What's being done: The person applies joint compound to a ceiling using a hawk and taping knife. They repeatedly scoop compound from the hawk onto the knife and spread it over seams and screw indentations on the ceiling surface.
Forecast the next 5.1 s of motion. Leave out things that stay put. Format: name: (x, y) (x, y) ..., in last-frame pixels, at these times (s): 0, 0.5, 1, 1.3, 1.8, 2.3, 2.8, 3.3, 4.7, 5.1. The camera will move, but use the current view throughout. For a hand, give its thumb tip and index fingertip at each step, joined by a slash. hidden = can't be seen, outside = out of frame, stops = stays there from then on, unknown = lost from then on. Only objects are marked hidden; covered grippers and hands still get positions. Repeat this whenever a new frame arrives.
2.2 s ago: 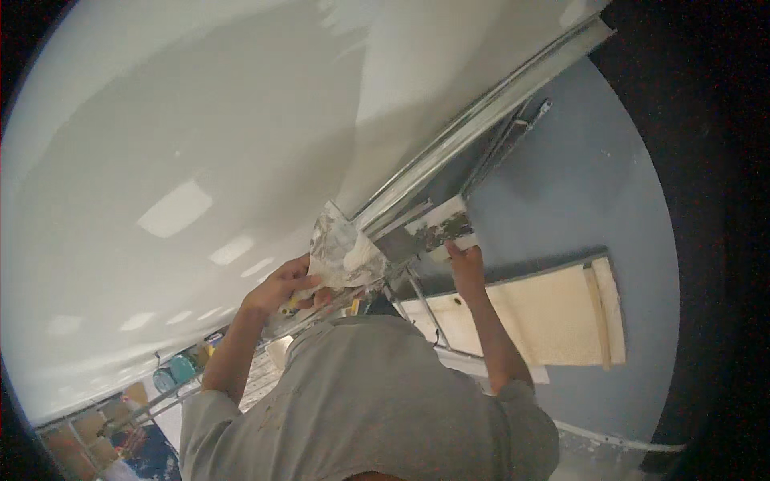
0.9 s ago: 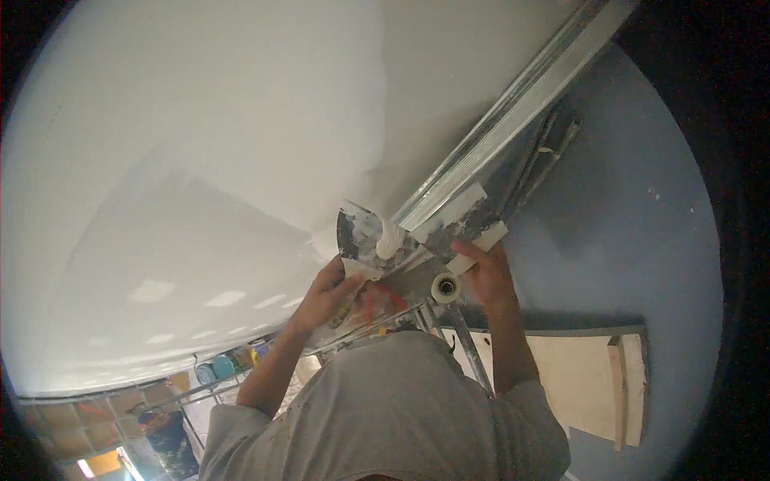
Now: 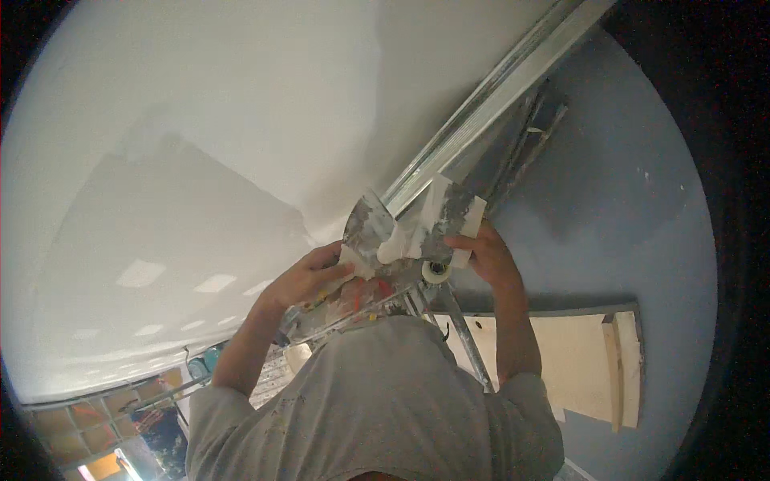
taping knife with yellow handle: (372, 238) (386, 254) (327, 228) (295, 243) (280, 198) (285, 197) (285, 180) (263, 205) (261, 222) (282, 205)
rectangular metal scraper blade: (448, 220) (439, 223) (514, 122) hidden hidden hidden hidden hidden hidden hidden
left hand: (352, 264)/(360, 255) (353, 283)/(363, 275) (302, 263)/(317, 246) (274, 281)/(291, 263) (257, 259)/(277, 235) (262, 238)/(283, 218) (262, 227)/(282, 212) (258, 263)/(277, 248) (272, 288)/(277, 258) (274, 282)/(279, 246)
right hand: (452, 240)/(452, 216) (443, 244)/(438, 232) (520, 140)/(526, 124) unknown

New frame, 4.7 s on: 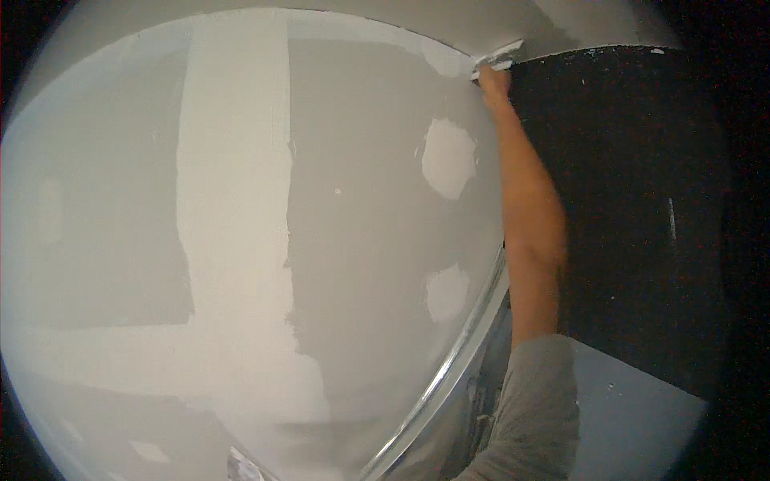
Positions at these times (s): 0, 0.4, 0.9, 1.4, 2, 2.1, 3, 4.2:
taping knife with yellow handle: (245, 467) (259, 463) (255, 465) (229, 473) (193, 466) (187, 467) (173, 444) (152, 443)
rectangular metal scraper blade: (498, 58) (467, 34) (491, 49) (414, 2) outside outside (236, 460) (204, 420)
left hand: outside outside outside outside outside/(182, 480) outside (157, 453)/(170, 458) (129, 446)/(143, 454)
right hand: (492, 63)/(498, 63) (437, 40)/(451, 39) (469, 55)/(479, 54) (380, 17)/(398, 17) (388, 8)/(404, 10) outside/(373, 0) (236, 469)/(241, 453) (197, 427)/(209, 413)

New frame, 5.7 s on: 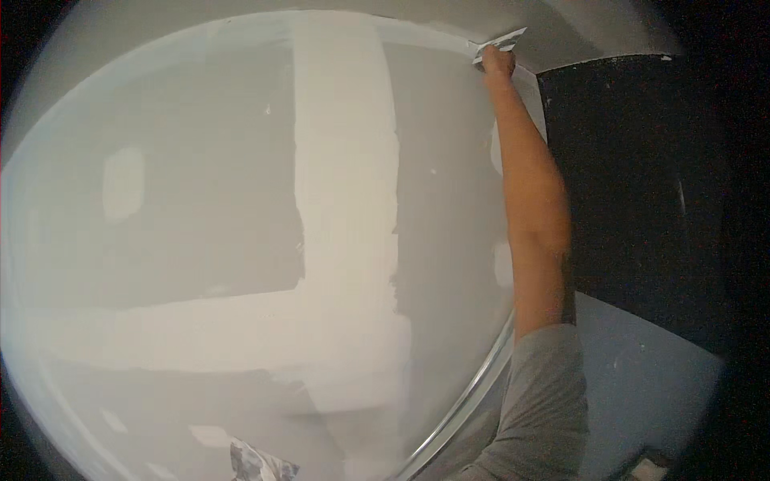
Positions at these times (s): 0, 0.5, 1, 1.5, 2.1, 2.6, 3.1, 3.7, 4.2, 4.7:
taping knife with yellow handle: (260, 464) (229, 475) (184, 468) (158, 466) (158, 470) (147, 467) (127, 465) (133, 474) (139, 477) outside
rectangular metal scraper blade: (500, 43) (457, 18) outside (252, 3) outside outside (410, 25) outside (384, 2) outside
right hand: (486, 48)/(489, 50) (431, 31)/(442, 30) (339, 15)/(352, 16) (231, 26)/(249, 24) (327, 10)/(345, 13) (270, 16)/(288, 6) (394, 23)/(405, 26) outside/(351, 3) (350, 9)/(362, 17) outside

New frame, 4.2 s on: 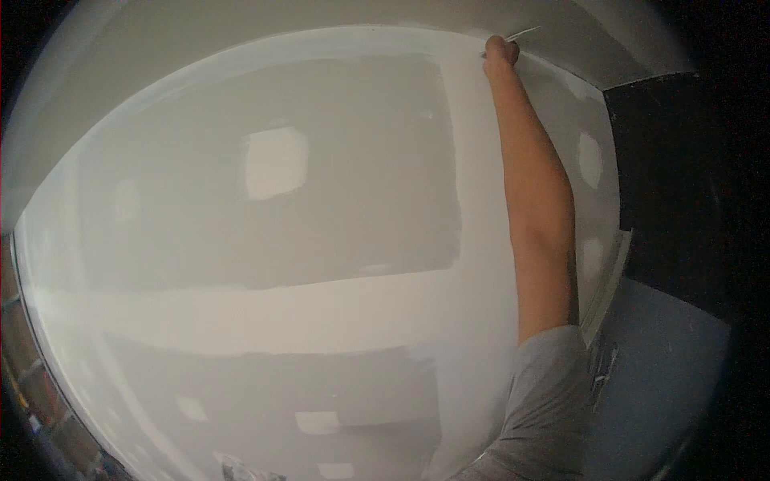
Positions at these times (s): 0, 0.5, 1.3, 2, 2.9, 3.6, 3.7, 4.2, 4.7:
taping knife with yellow handle: (247, 471) (249, 479) (229, 460) (225, 468) (275, 473) (243, 459) (247, 458) (245, 461) (240, 463)
rectangular metal scraper blade: (517, 36) (441, 6) (299, 252) outside (329, 443) (494, 34) (501, 32) (475, 5) (506, 27)
left hand: outside outside outside outside outside outside/(235, 474) outside/(242, 477) outside/(241, 477) outside
right hand: (495, 38)/(498, 44) (413, 12)/(436, 16) (299, 283)/(295, 272) outside/(290, 478) (339, 451)/(334, 436) (482, 39)/(496, 38) (484, 36)/(497, 34) (448, 9)/(460, 12) (480, 31)/(490, 30)

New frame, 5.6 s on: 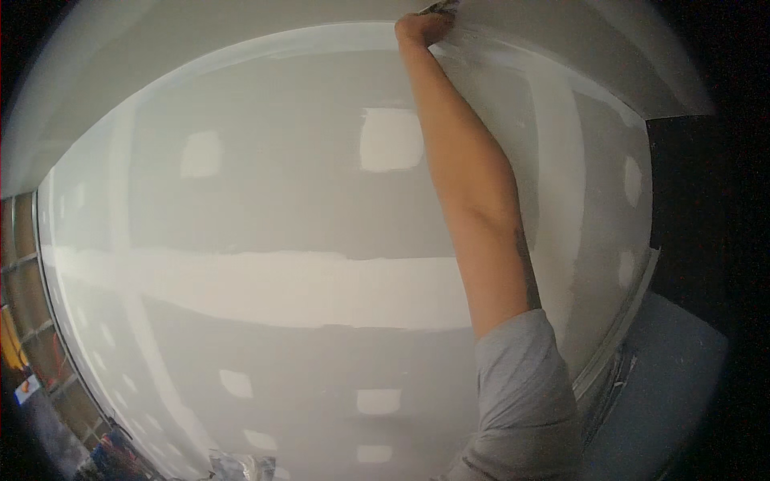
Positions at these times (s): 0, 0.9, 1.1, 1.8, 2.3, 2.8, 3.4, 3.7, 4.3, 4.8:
taping knife with yellow handle: (243, 468) (264, 441) (270, 414) (331, 420) (319, 439) (313, 445) (335, 434) (330, 432) (353, 428) (324, 411)
rectangular metal scraper blade: (442, 8) (503, 115) (388, 382) (367, 402) (370, 440) (392, 404) (397, 402) (400, 411) (388, 378) (533, 80)
left hand: outside (252, 463)/(263, 461) (262, 439)/(276, 436) (332, 441)/(337, 440) (308, 457)/(325, 462) (297, 462)/(312, 463) (312, 448)/(323, 451) (311, 446)/(323, 450) (319, 455)/(324, 445) (310, 441)/(315, 426)
right hand: (417, 7)/(441, 8) (491, 162)/(491, 150) (400, 384)/(396, 369) (378, 408)/(372, 393) (381, 433)/(359, 436) (404, 418)/(391, 406) (409, 405)/(404, 399) (412, 419)/(408, 409) (402, 385)/(391, 376) (524, 90)/(523, 89)

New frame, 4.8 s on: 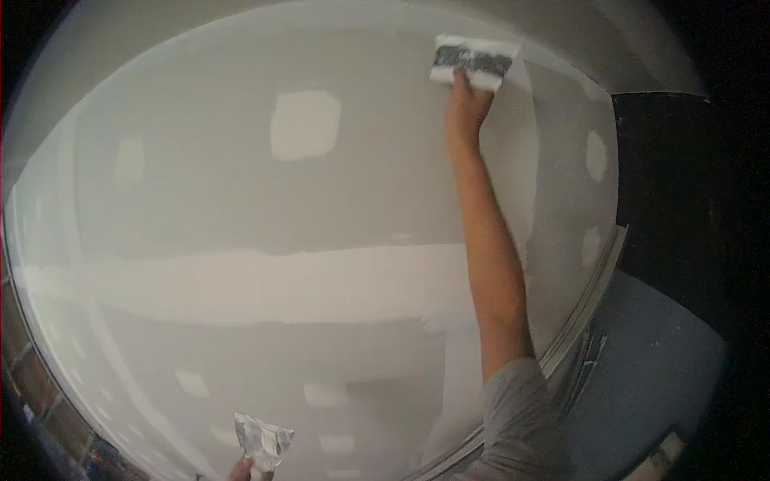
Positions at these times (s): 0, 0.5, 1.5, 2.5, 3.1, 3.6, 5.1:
taping knife with yellow handle: (262, 443) (258, 438) (233, 440) (231, 457) (226, 473) outside hidden
rectangular metal scraper blade: (473, 61) (463, 28) (475, 44) (440, 8) (323, 12) (370, 12) (334, 9)
left hand: (255, 475)/(257, 458) (246, 464)/(251, 452) (239, 472)/(230, 461) outside/(224, 480) outside outside outside
right hand: (460, 74)/(460, 72) (446, 37)/(455, 33) (458, 48)/(470, 43) (418, 20)/(422, 25) (309, 17)/(338, 11) (342, 18)/(364, 16) outside

